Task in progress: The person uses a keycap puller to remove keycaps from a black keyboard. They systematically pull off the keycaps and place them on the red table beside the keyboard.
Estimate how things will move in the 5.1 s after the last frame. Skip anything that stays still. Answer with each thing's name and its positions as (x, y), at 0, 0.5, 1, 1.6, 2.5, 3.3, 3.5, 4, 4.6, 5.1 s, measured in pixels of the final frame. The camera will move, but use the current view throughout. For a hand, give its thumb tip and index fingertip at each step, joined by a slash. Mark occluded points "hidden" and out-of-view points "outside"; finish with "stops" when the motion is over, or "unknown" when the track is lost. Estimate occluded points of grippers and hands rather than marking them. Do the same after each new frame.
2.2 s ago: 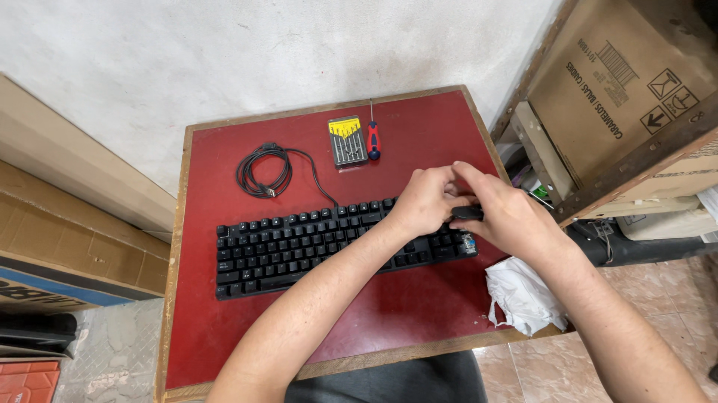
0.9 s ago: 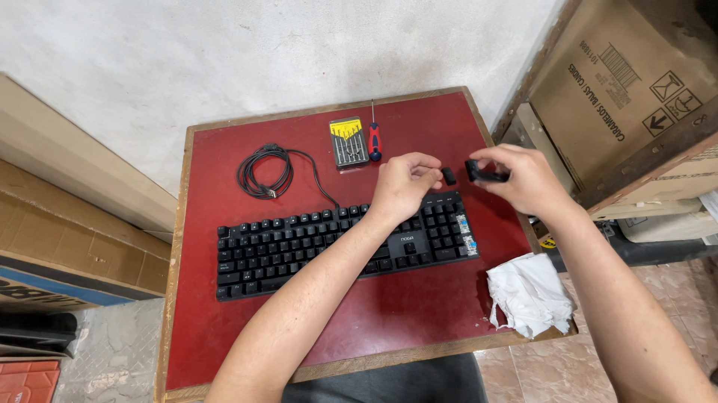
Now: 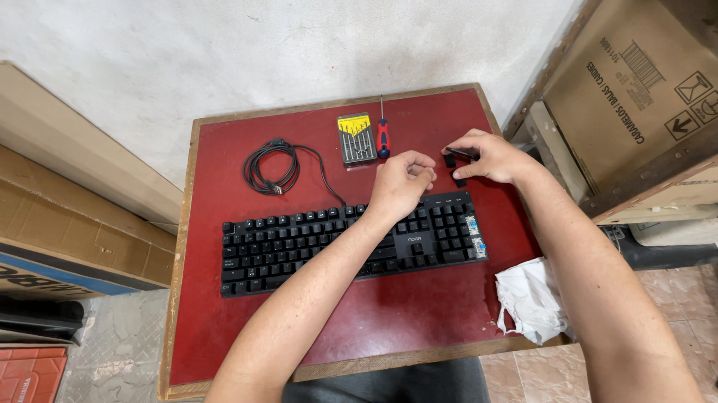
black wire keycap puller: (462, 153) (467, 160) (468, 157) (539, 176) (486, 177) (526, 171) (537, 171) (550, 176) (524, 188) (493, 175)
small black keycap: (468, 208) (468, 208) (468, 208) hidden hidden (479, 196) (485, 191) (486, 183) (481, 192) (483, 186)
left hand: (430, 172)/(435, 164) (433, 172)/(441, 168) (433, 171)/(441, 167) (455, 207)/(459, 196) (459, 213)/(460, 199) (478, 210)/(476, 194) (482, 201)/(480, 188) (484, 193)/(484, 186) (475, 200)/(475, 193) (476, 198)/(475, 191)
right hand: (451, 178)/(447, 149) (456, 181)/(452, 156) (455, 177)/(454, 155) (506, 175)/(492, 178) (473, 167)/(481, 188) (521, 148)/(505, 170) (539, 142)/(529, 163) (532, 155)/(518, 150) (479, 195)/(477, 183) (476, 192)/(480, 181)

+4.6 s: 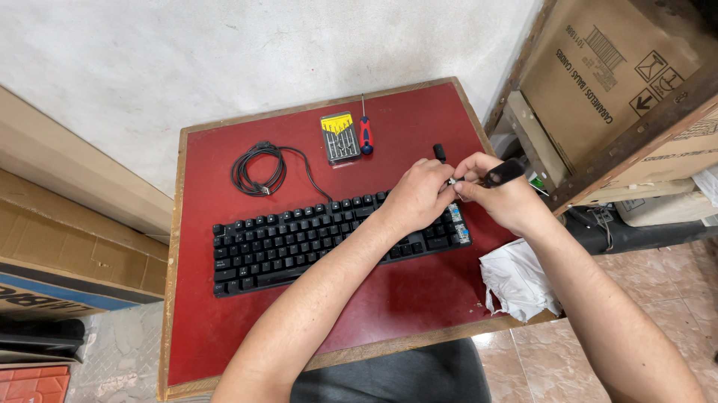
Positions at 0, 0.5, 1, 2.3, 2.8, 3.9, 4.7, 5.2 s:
black wire keycap puller: (499, 175) (470, 165) (498, 142) (502, 144) (502, 135) (436, 113) (447, 119) (440, 125)
small black keycap: (459, 181) (460, 176) (484, 165) (486, 162) (486, 156) hidden (431, 142) (431, 142)
blue keyboard switch: (452, 181) (451, 179) (449, 185) hidden hidden (448, 200) stops
left hand: (454, 190)/(454, 183) (455, 187)/(454, 181) (449, 194)/(457, 184) (451, 198)/(448, 195) (450, 200)/(447, 193) (378, 190)/(380, 192) (383, 195)/(379, 192) (390, 200)/(383, 193)
right hand: (458, 185)/(455, 174) (455, 182)/(458, 171) (475, 169)/(474, 158) (478, 169)/(476, 157) (479, 162)/(474, 150) (430, 138)/(435, 132) (442, 144)/(446, 141) (437, 150)/(443, 146)

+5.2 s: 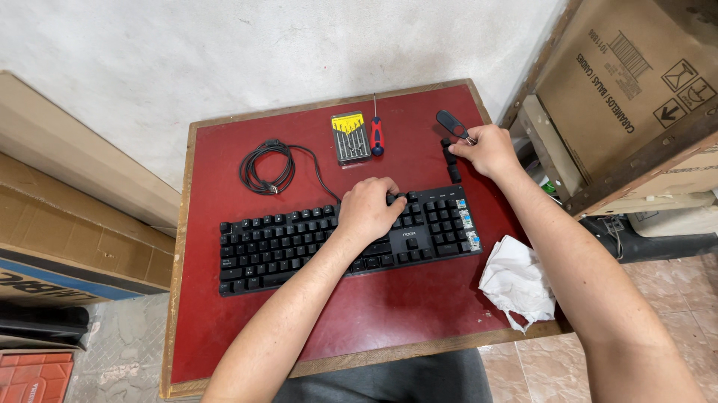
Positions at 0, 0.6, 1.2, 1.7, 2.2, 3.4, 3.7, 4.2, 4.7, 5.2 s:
black wire keycap puller: (454, 127) (455, 141) (472, 131) (462, 143) (459, 143) (459, 143) (460, 139) (457, 137) (535, 134) (532, 197)
left hand: (402, 202)/(395, 194) (402, 200)/(395, 192) (439, 157)/(436, 147) (440, 155)/(437, 147) (438, 154)/(437, 146) (434, 147)/(441, 133) (444, 175)/(438, 141) (445, 179)/(436, 142) (440, 183)/(435, 155) (511, 313)/(521, 287)
right hand: (450, 152)/(456, 148) (453, 171)/(464, 169) (463, 162)/(469, 159) (458, 174)/(461, 169) (456, 174)/(459, 170) (454, 173)/(460, 170) (456, 159)/(459, 159) (457, 161)/(462, 163) (523, 159)/(519, 148) (514, 203)/(514, 193)

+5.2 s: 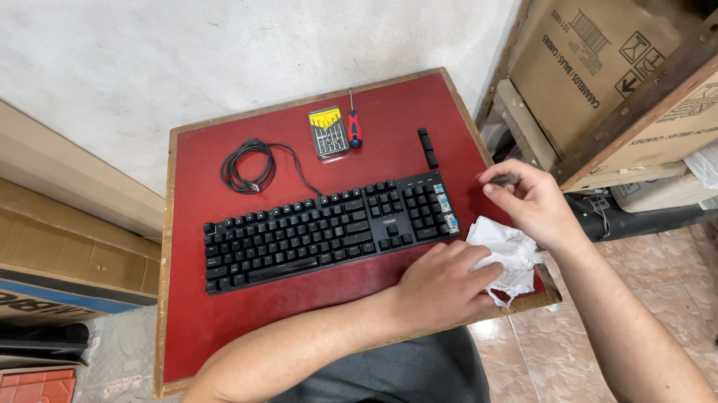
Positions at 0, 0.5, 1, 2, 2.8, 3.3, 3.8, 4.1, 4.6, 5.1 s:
black wire keycap puller: (503, 179) (498, 179) (474, 196) (458, 209) (457, 194) (456, 195) (453, 188) (462, 180) (469, 189) (477, 180)
crumpled white tissue: (504, 256) (517, 255) (518, 266) (511, 265) stops
small black keycap: (443, 228) (443, 228) (443, 228) (443, 228) (443, 228) (443, 228) (443, 228) (446, 224) (439, 228) (425, 211)
left hand: (490, 293)/(498, 267) (502, 298)/(509, 274) (495, 305)/(504, 272) (431, 242)/(430, 225) (441, 248)/(433, 245) (454, 271)/(440, 239) (454, 273)/(437, 242) (456, 276)/(438, 244) (452, 247)/(435, 208) (428, 210)/(434, 205)
right hand: (487, 186)/(486, 176) (485, 190)/(495, 202) (460, 204)/(459, 204) (447, 217)/(444, 219) (451, 205)/(457, 213) (448, 205)/(454, 213) (446, 200)/(448, 206) (455, 186)/(455, 196) (457, 200)/(458, 208) (464, 185)/(459, 185)

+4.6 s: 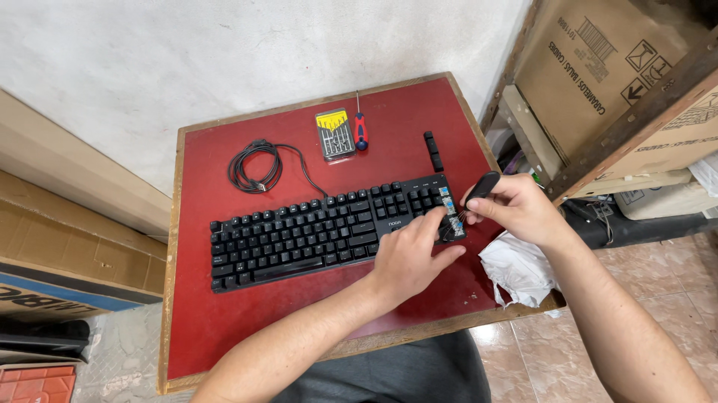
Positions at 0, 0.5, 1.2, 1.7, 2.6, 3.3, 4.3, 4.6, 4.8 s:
black wire keycap puller: (477, 194) (484, 184) (500, 154) (483, 183) (480, 192) (478, 200) (468, 195) (460, 203) (456, 205)
small black keycap: (447, 232) (432, 215) (422, 154) (424, 158) (429, 167) stops
left hand: (459, 251)/(442, 212) (435, 214)/(441, 208) (427, 161)/(428, 152) (422, 165)/(427, 162) (422, 158)/(424, 161) (421, 184)/(419, 182) (436, 235)/(433, 239) (440, 246)/(437, 249) (439, 250)/(440, 247)
right hand: (464, 204)/(465, 212) (471, 190)/(467, 189) (500, 152)/(495, 152) (475, 186)/(466, 185) (472, 195)/(467, 200) (469, 207)/(465, 210) (459, 203)/(461, 207) (453, 211)/(457, 217) (450, 212)/(457, 219)

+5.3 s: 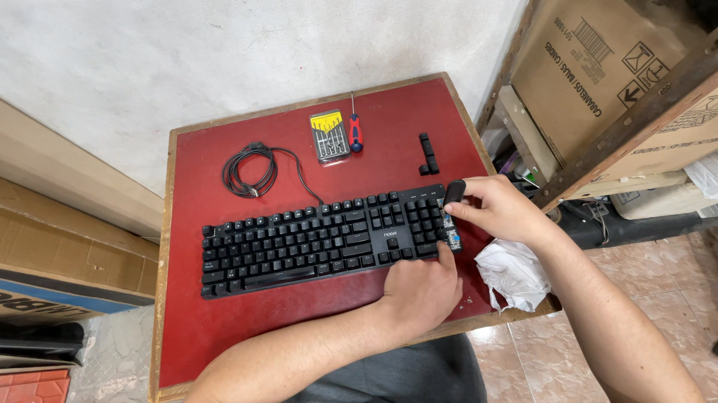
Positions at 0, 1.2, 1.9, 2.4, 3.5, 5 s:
black wire keycap puller: (452, 197) (455, 185) (477, 180) (468, 175) (511, 165) (516, 169)
small black keycap: (441, 234) (440, 232) (435, 220) (428, 214) (406, 145) (418, 159)
left hand: (457, 281)/(442, 249) (457, 281)/(434, 249) (445, 230)/(444, 216) (419, 202)/(429, 202) (410, 149)/(420, 142) (414, 155)/(415, 156)
right hand: (447, 207)/(453, 213) (450, 197)/(447, 202) (477, 181)/(468, 185) (468, 176)/(456, 178) (516, 161)/(504, 159) (522, 168)/(508, 166)

